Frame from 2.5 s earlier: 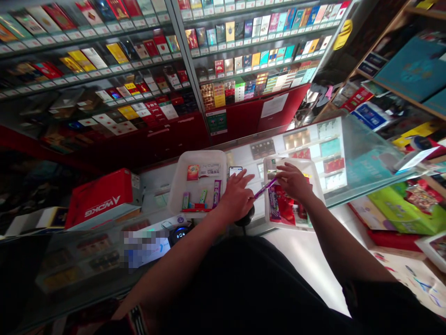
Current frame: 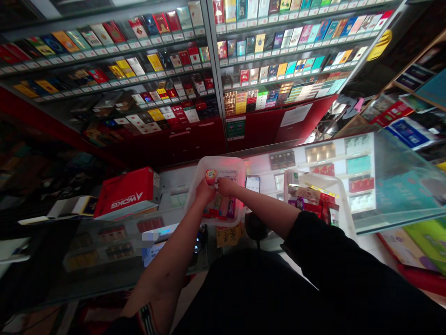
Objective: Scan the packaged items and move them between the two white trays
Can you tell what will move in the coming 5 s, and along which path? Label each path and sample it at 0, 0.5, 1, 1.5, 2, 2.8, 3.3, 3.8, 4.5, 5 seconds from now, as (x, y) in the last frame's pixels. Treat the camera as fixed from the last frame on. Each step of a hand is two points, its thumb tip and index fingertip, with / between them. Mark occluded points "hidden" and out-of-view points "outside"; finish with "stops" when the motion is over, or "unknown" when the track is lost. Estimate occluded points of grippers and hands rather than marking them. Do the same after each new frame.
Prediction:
small orange-red box: (210, 176) (212, 178) (217, 175) (237, 172) (259, 175) (262, 183) (261, 184) (262, 184) (272, 182) (297, 185)

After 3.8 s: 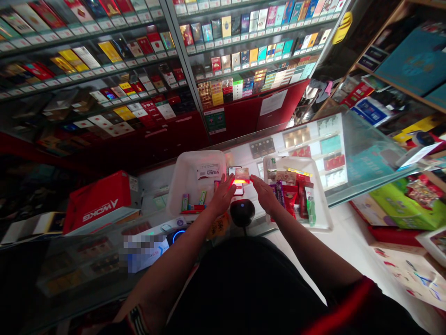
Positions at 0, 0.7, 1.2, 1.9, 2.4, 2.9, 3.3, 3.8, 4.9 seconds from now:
small orange-red box: (242, 173) (251, 171) (273, 170) (313, 192) (313, 207) stops
left hand: (234, 186)/(236, 176) (245, 185)/(245, 170) (272, 192)/(272, 173) (322, 227)/(317, 203) (331, 245)/(325, 217) (294, 234)/(295, 220) (231, 218)/(236, 211) (187, 203)/(191, 200) (190, 209)/(190, 207)
right hand: (253, 178)/(244, 177) (265, 175)/(254, 174) unknown

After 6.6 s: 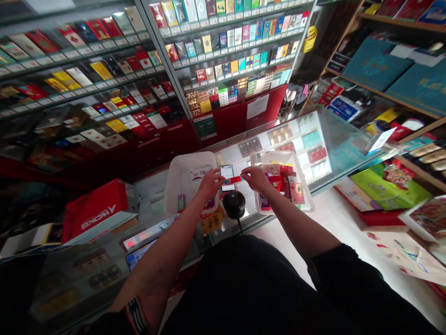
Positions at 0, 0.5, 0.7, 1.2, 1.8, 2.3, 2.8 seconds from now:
thin red snack stick: (235, 180) (232, 182) (234, 181) (240, 175) (270, 178) (284, 185) hidden
left hand: (223, 181)/(225, 182) (222, 182)/(226, 183) (223, 182)/(226, 183) (229, 177)/(232, 178) (269, 192)/(271, 193) (286, 199)/(288, 200) (280, 195)/(283, 193)
right hand: (243, 175)/(240, 177) (244, 176)/(241, 177) (244, 176)/(241, 178) (250, 171)/(247, 173) (276, 174)/(271, 174) (287, 182)/(281, 184) (277, 176)/(274, 176)

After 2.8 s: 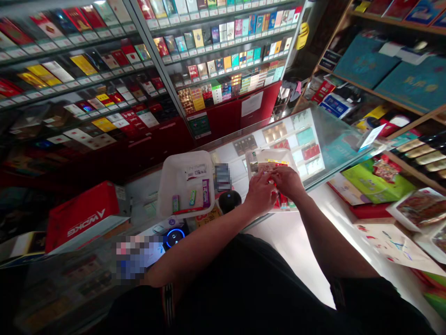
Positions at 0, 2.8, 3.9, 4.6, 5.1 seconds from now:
white printed packet: (196, 172) (186, 167) (223, 168) (229, 174) (232, 173)
left hand: (276, 193)/(279, 191) (177, 168)/(177, 172) (208, 174)/(208, 175) (213, 178)/(215, 180) (217, 178)/(217, 180)

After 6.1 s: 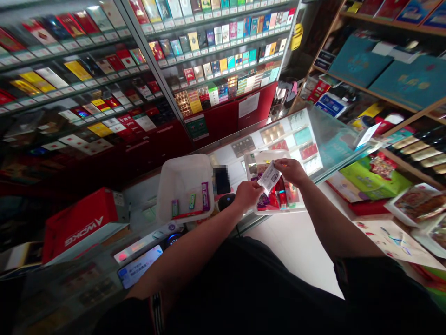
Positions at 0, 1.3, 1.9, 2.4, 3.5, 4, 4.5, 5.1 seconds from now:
white printed packet: (269, 178) (275, 186) stops
left hand: (262, 189)/(263, 194) (217, 187)/(222, 183) (225, 188)/(221, 161) (222, 188)/(227, 163) (226, 182)/(225, 158) (206, 176)/(196, 155) (188, 192)/(180, 177) (168, 209)/(168, 204)
right hand: (272, 164)/(273, 167) (274, 170)/(272, 170) (269, 168)/(269, 166) (272, 169)/(275, 164) (274, 169)/(277, 164) (269, 164)/(271, 160) (245, 166)/(245, 159) (198, 186)/(197, 180)

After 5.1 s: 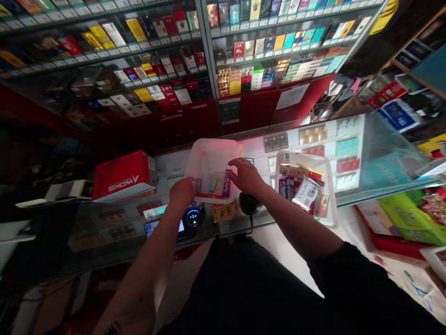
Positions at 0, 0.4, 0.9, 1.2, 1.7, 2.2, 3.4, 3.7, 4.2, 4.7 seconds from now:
small green and purple gum pack: (198, 186) (198, 186) (197, 187) (197, 187) (197, 186) (202, 179) (247, 175) (251, 174) (259, 171) (257, 176)
left hand: (193, 185)/(193, 181) (192, 187)/(195, 186) (188, 191)/(192, 190) (186, 193)/(190, 191) (188, 192)/(191, 192) (196, 189)/(197, 181) (242, 179)/(239, 177) (247, 177)/(245, 179) (248, 176)/(252, 171) (249, 190)/(248, 176)
right hand: (228, 172)/(227, 166) (210, 187)/(211, 183) (199, 190)/(201, 182) (198, 188)/(200, 182) (196, 179)/(198, 176) (205, 173)/(206, 172) (258, 174)/(258, 174) (264, 176)/(262, 174) (272, 179)/(268, 171) (267, 187)/(268, 176)

